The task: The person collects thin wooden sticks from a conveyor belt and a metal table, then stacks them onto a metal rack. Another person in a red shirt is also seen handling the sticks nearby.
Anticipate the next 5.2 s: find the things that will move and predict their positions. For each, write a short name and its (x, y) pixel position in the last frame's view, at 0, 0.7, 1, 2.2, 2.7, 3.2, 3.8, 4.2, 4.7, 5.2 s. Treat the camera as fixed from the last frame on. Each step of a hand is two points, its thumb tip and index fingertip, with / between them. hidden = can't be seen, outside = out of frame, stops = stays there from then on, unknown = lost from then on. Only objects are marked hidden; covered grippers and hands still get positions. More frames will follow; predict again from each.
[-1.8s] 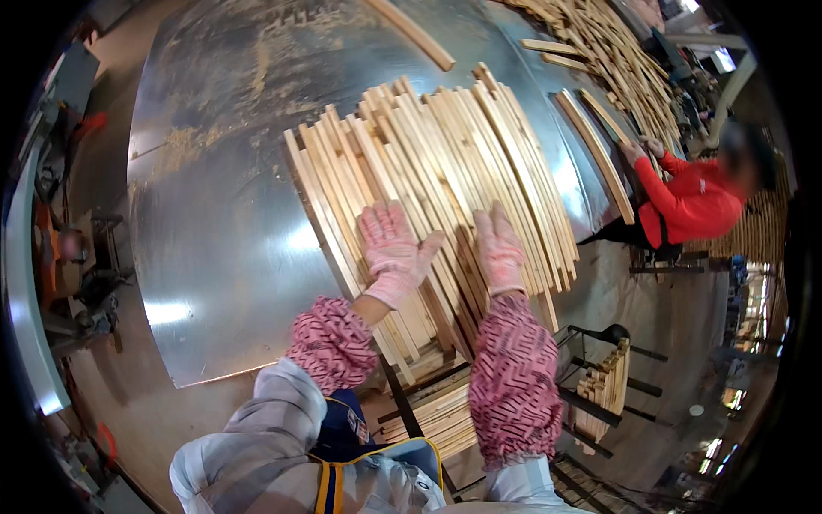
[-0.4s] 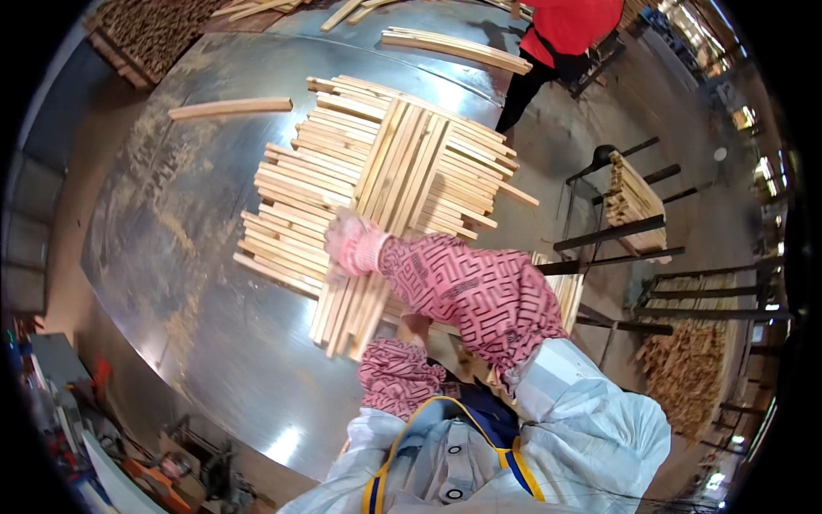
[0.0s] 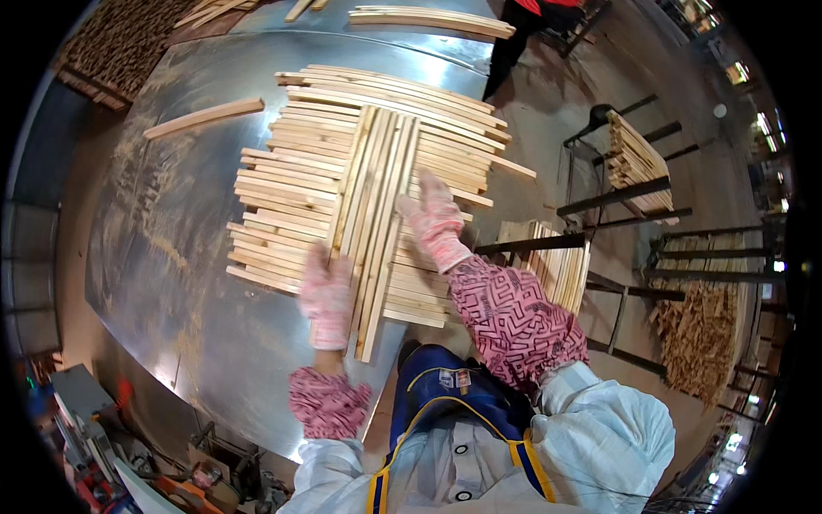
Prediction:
small bundle of wooden sticks: (372, 225) (468, 210) (596, 256) (565, 291) (565, 291) hidden hidden hidden hidden hidden
large batch of wooden sticks: (360, 193) (360, 193) (360, 193) (360, 193) (360, 193) (360, 193) (340, 211) (334, 260) (339, 247) (349, 248)
left hand: (351, 260)/(321, 248) (496, 300)/(450, 239) (588, 340)/(588, 285) (564, 383)/(550, 378) (445, 371)/(426, 359) (394, 302)/(361, 304) (383, 313)/(341, 326) (321, 359)/(301, 373) (413, 334)/(382, 333) (398, 276)/(368, 279)
right hand: (386, 210)/(401, 182) (499, 257)/(501, 229) (615, 309)/(617, 282) (574, 357)/(579, 351) (567, 281)/(570, 268) (461, 147)/(460, 128) (413, 97)/(430, 88) (426, 186)/(441, 175) (430, 199)/(433, 184) (435, 169)/(429, 148)

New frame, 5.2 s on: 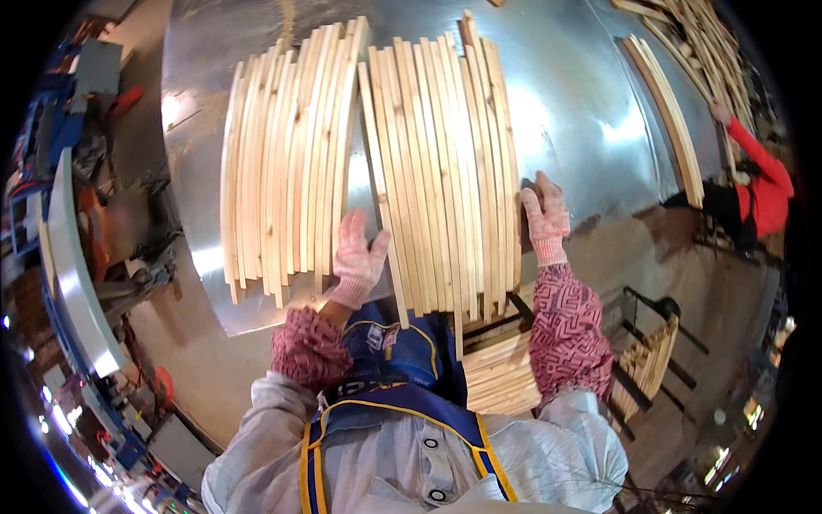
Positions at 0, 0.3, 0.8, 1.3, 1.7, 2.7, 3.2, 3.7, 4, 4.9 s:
large batch of wooden sticks: (379, 173) (405, 164) (382, 150) (296, 156) (309, 173) (305, 180) (187, 224) (103, 276) (95, 245) (56, 262)
left hand: (390, 237)/(366, 212) (400, 197)/(359, 178) (378, 190)/(348, 154) (248, 162)/(248, 143) (275, 195)/(269, 172) (275, 223)/(272, 196) (166, 262)/(196, 259) (128, 287)/(110, 277) (118, 253)/(107, 239) (64, 277)/(63, 272)
right hand: (519, 197)/(535, 176) (493, 195)/(521, 165) (488, 198)/(513, 157) (388, 168)/(399, 149) (405, 195)/(413, 178) (407, 187)/(401, 189) (293, 209)/(288, 204) (100, 236)/(114, 224) (90, 210)/(106, 202) (66, 220)/(73, 214)

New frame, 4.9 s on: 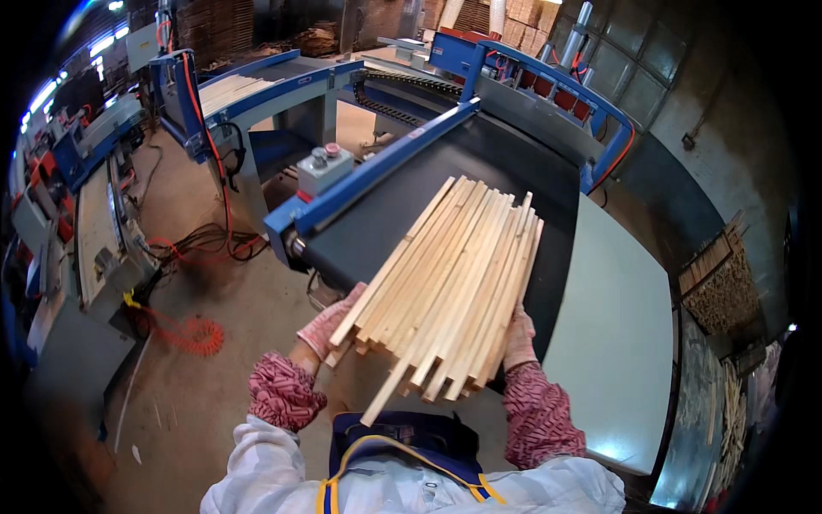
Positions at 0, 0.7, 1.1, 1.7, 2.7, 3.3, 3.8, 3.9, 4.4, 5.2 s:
large batch of wooden sticks: (447, 283) (364, 188) (379, 194) (512, 232) (518, 284) (642, 319) hidden hidden hidden hidden
left hand: (356, 282)/(390, 291) (295, 231)/(300, 214) (313, 241)/(326, 219) (436, 326)/(425, 264) (450, 287)/(435, 257) (627, 443)/(637, 418) (615, 490)/(622, 472) (605, 510)/(608, 498) outside (665, 491)/(658, 492)
right hand: (518, 291)/(502, 288) (430, 256)/(464, 239) (423, 257)/(445, 246) (541, 317)/(547, 292) (475, 460)/(490, 440) outside outside outside outside (668, 512)/(664, 511)

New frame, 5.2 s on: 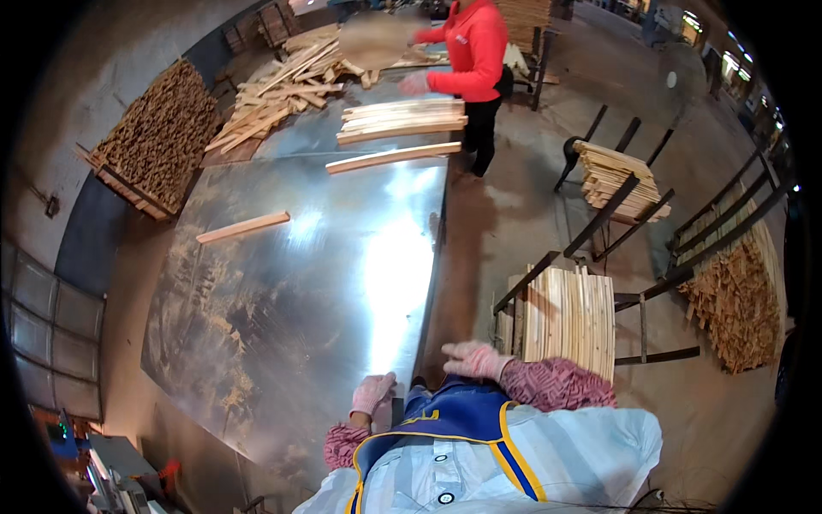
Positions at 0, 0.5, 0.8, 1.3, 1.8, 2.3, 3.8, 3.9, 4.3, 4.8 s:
medium bundle of wooden sticks: (402, 120) (402, 120) (397, 122) (394, 138) (359, 245) (356, 335) (359, 351) stops
single wooden stick: (392, 155) (392, 155) (392, 155) (392, 155) (331, 257) (331, 368) (326, 392) (334, 388) (334, 391) (330, 399)
left hand: (393, 375)/(394, 386) (395, 309)/(397, 317) (421, 220)/(418, 226) (414, 181)/(398, 201) (355, 282)/(342, 282) (315, 352)/(300, 362) (348, 403)/(341, 387) (364, 413)/(353, 397) (387, 413)/(377, 405) (369, 430)/(365, 421)
right hand: (448, 367)/(447, 348) (434, 174)/(437, 159) (432, 124)/(434, 114) (406, 118)/(417, 114) (389, 237)/(389, 230) (354, 293)/(362, 282) (411, 340)/(391, 321) (433, 343)/(412, 329) (440, 340)/(439, 328) (461, 348)/(460, 338)

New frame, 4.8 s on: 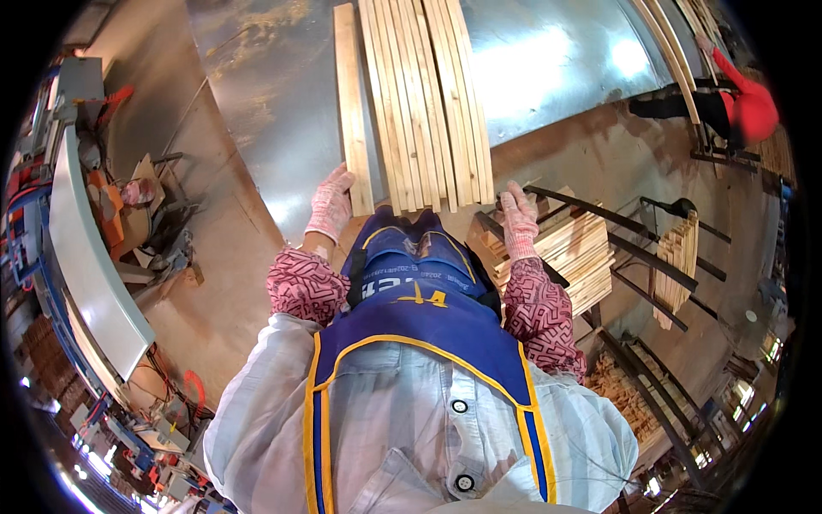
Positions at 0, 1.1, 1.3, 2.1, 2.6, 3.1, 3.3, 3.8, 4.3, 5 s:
medium bundle of wooden sticks: (426, 96) (426, 96) (426, 96) (426, 96) (424, 94) (433, 102) (420, 136) (156, 291) (113, 293) (100, 344)
single wooden stick: (351, 109) (469, 102) (515, 143) (397, 58) (367, 110) hidden hidden hidden hidden hidden
left hand: (349, 173)/(351, 160) (405, 209)/(395, 176) (420, 236)/(418, 196) (398, 197)/(369, 175) (384, 162)/(355, 144) (430, 153)/(378, 131) (411, 199)/(361, 172) (192, 346)/(163, 327) (115, 333)/(114, 329) (118, 378)/(110, 377)
right hand: (503, 195)/(508, 186) (520, 136)/(521, 133) (578, 99)/(578, 117) (534, 181)/(546, 172) (489, 121)/(499, 103) (483, 122)/(489, 95) (465, 158)/(465, 126) (181, 310)/(164, 259) (114, 284)/(105, 258) (105, 329)/(105, 313)

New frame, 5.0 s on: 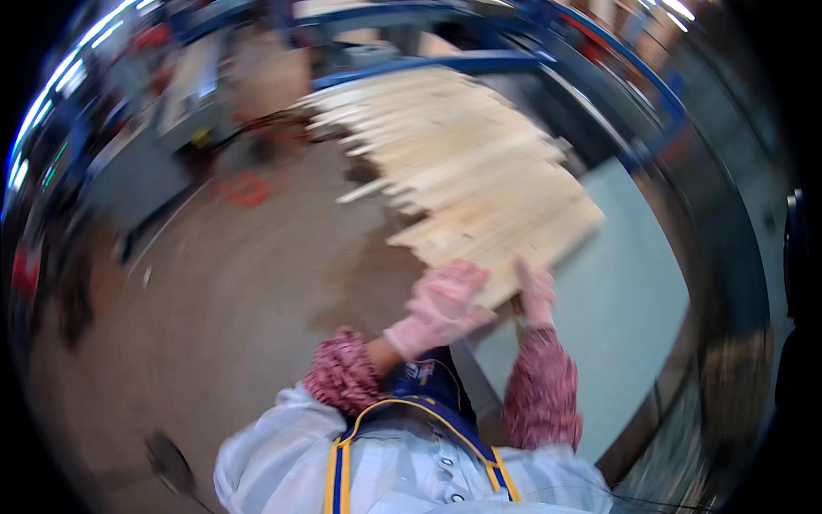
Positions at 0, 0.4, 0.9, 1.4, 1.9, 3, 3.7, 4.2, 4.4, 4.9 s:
medium bundle of wooden sticks: (501, 231) (504, 230) (496, 238) (544, 274) (548, 297) (565, 285) (565, 285) (565, 285) (554, 299) (532, 307)
left hand: (485, 313)/(483, 273) (471, 326)/(483, 289) (429, 312)/(426, 273) (448, 272)/(457, 246) (485, 302)/(491, 271) (381, 67)/(374, 48) (420, 106)/(426, 83) (490, 338)/(510, 301) (497, 348)/(510, 303) (460, 345)/(474, 301)
right hand: (523, 273)/(530, 269) (526, 242)/(568, 247) (507, 229)/(545, 222) (533, 257)/(569, 247) (536, 277)/(572, 272) (545, 298)/(576, 306) (546, 299)/(575, 308) (575, 351)/(587, 358) (558, 365)/(567, 367) (504, 351)/(527, 351)

